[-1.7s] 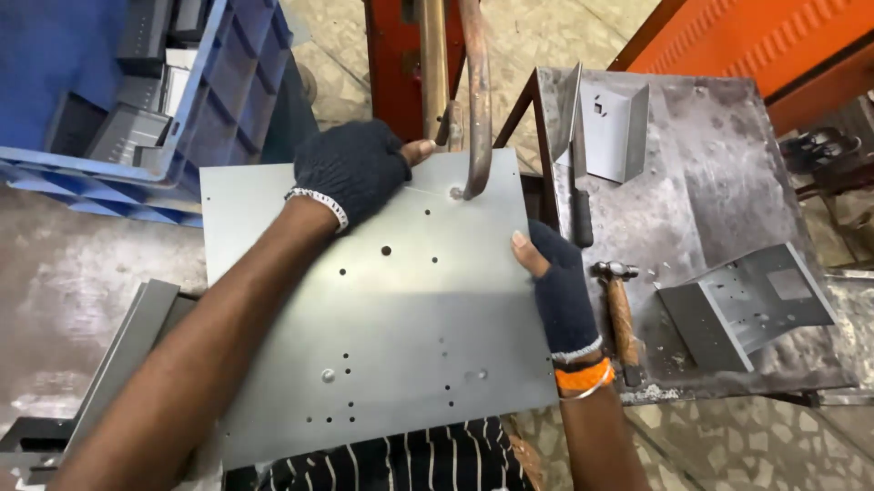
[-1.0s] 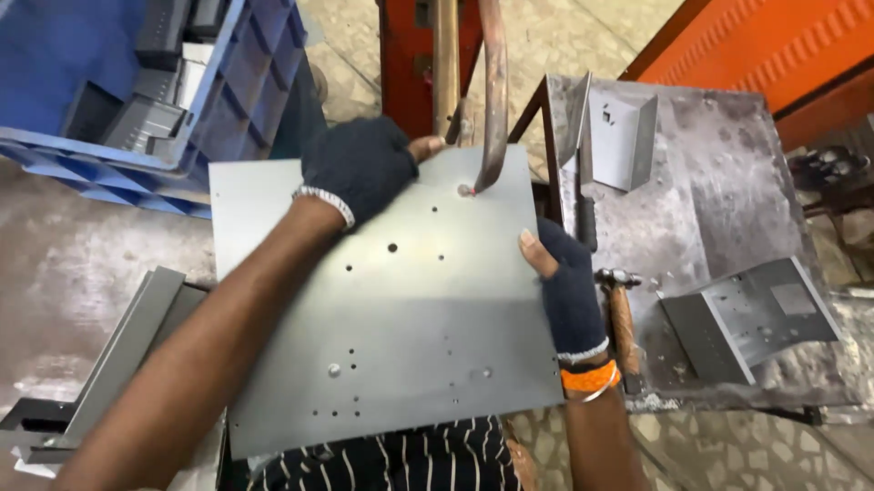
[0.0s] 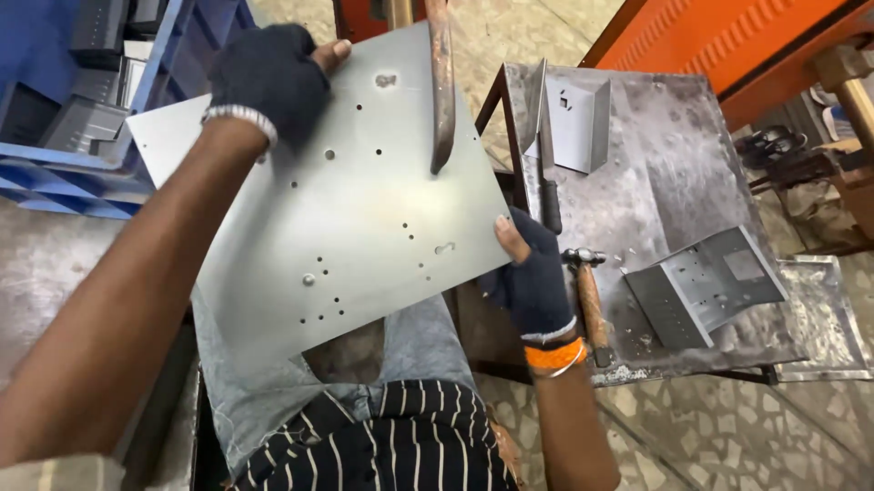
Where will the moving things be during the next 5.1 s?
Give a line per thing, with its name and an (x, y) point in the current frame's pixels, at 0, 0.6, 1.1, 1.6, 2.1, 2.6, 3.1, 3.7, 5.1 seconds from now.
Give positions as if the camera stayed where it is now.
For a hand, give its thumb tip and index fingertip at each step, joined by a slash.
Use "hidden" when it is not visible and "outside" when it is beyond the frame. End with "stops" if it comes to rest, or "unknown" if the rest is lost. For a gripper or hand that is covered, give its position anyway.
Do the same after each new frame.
flat grey metal sheet with holes: (332, 199) (337, 157) (341, 88) (350, 71) (357, 74) (359, 71) (355, 77) (363, 68) (364, 60)
left hand: (349, 51)/(311, 55) (341, 280)/(343, 259) (334, 192)/(323, 185) (343, 165)/(346, 157) (352, 167)/(331, 148) (355, 167)/(359, 164) (352, 177)/(345, 163) (356, 162)/(358, 156) (355, 148)/(347, 133)
right hand: (498, 222)/(473, 231) (499, 220)/(478, 203) (476, 181)/(477, 146) (488, 163)/(487, 148) (494, 159)/(489, 140) (495, 155)/(490, 139) (492, 171)/(488, 147) (495, 162)/(492, 143) (494, 160)/(491, 138)

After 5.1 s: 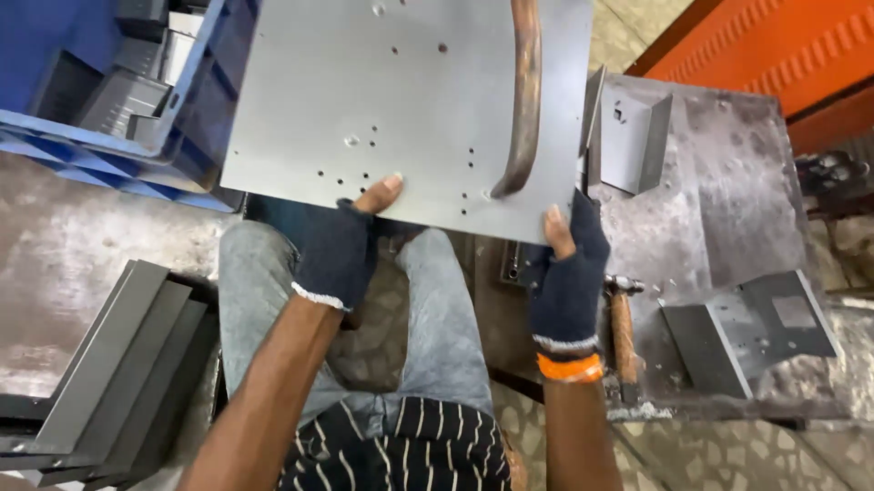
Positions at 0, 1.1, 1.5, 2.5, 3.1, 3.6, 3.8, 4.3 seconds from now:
right hand: (549, 212)/(544, 183) (549, 219)/(540, 188) (530, 234)/(536, 205) (547, 220)/(544, 197) (536, 223)/(538, 193) stops

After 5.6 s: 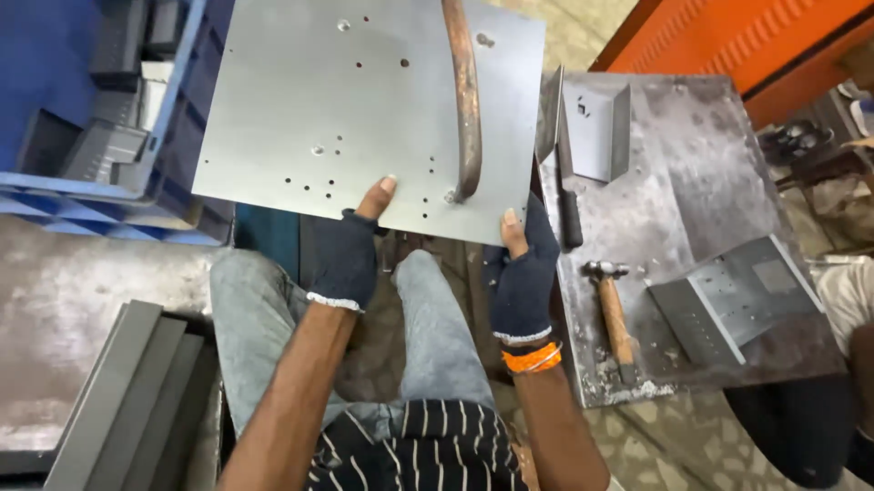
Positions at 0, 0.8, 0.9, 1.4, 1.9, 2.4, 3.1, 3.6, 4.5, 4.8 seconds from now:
flat grey metal sheet with holes: (376, 98) (370, 108) (370, 96) (366, 105) (364, 98) (372, 108) (365, 94) (370, 103) (369, 119) (371, 123)

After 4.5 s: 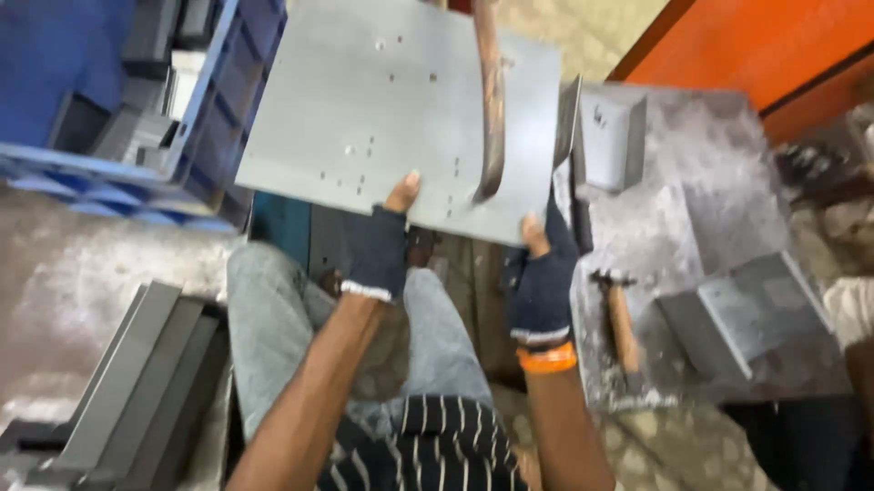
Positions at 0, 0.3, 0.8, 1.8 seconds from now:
flat grey metal sheet with holes: (406, 109) (407, 113) (417, 88) (407, 96)

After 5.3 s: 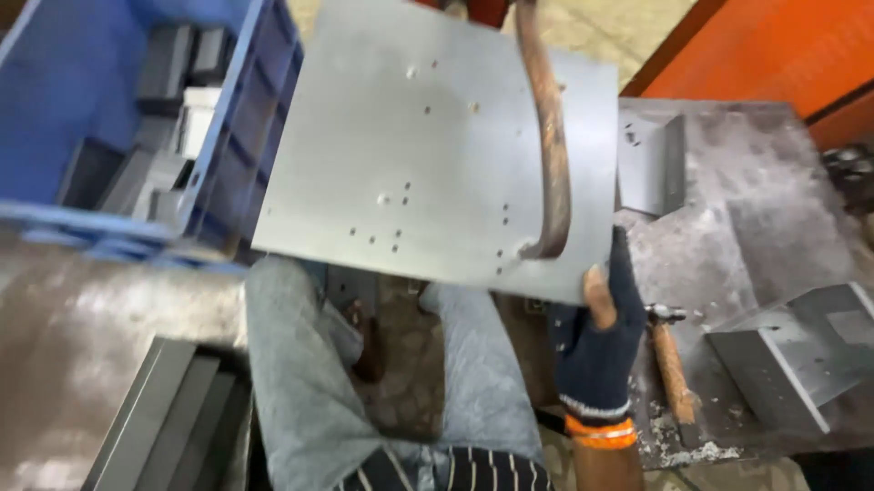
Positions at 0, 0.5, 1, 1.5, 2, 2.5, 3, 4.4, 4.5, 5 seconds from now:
flat grey metal sheet with holes: (442, 145) (446, 135) (460, 132) (448, 154) (443, 151) (439, 177) (433, 172) (434, 171) (435, 163) (432, 182)
right hand: (593, 264)/(593, 217) (597, 255)/(590, 222) (603, 260)/(596, 220) (598, 282)/(588, 247) (595, 267)/(582, 234) (587, 291)/(580, 252) (587, 283)/(574, 247) (593, 288)/(587, 246) (593, 284)/(585, 245) (591, 291)/(582, 250)

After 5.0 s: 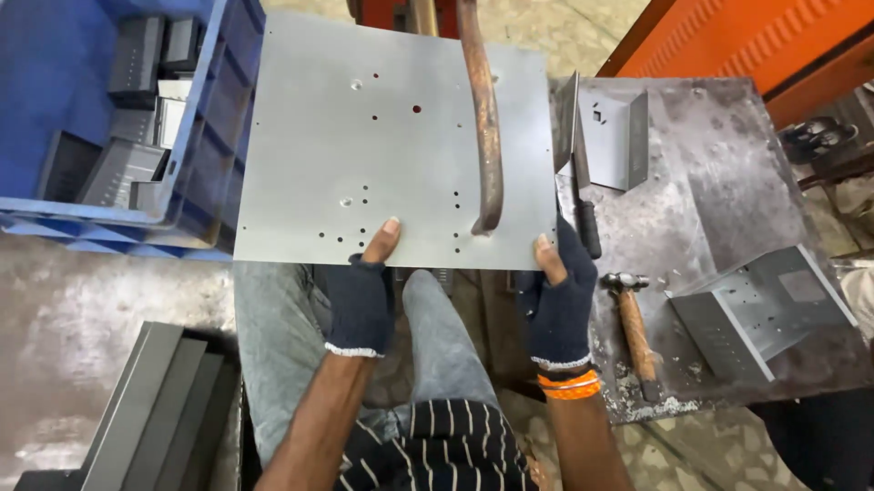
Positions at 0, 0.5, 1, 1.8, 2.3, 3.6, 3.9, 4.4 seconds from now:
left hand: (395, 225)/(369, 200) (393, 226)/(369, 202) (387, 227)/(369, 206) (393, 229)/(365, 209) (393, 234)/(372, 218) (397, 215)/(383, 196) (397, 233)/(375, 212) (392, 227)/(375, 209)
right hand: (542, 240)/(536, 205) (548, 235)/(536, 207) (542, 231)/(531, 206) (546, 229)/(535, 204) (541, 238)/(533, 208) (550, 224)/(545, 194) (545, 236)/(536, 207) (545, 235)/(537, 206)

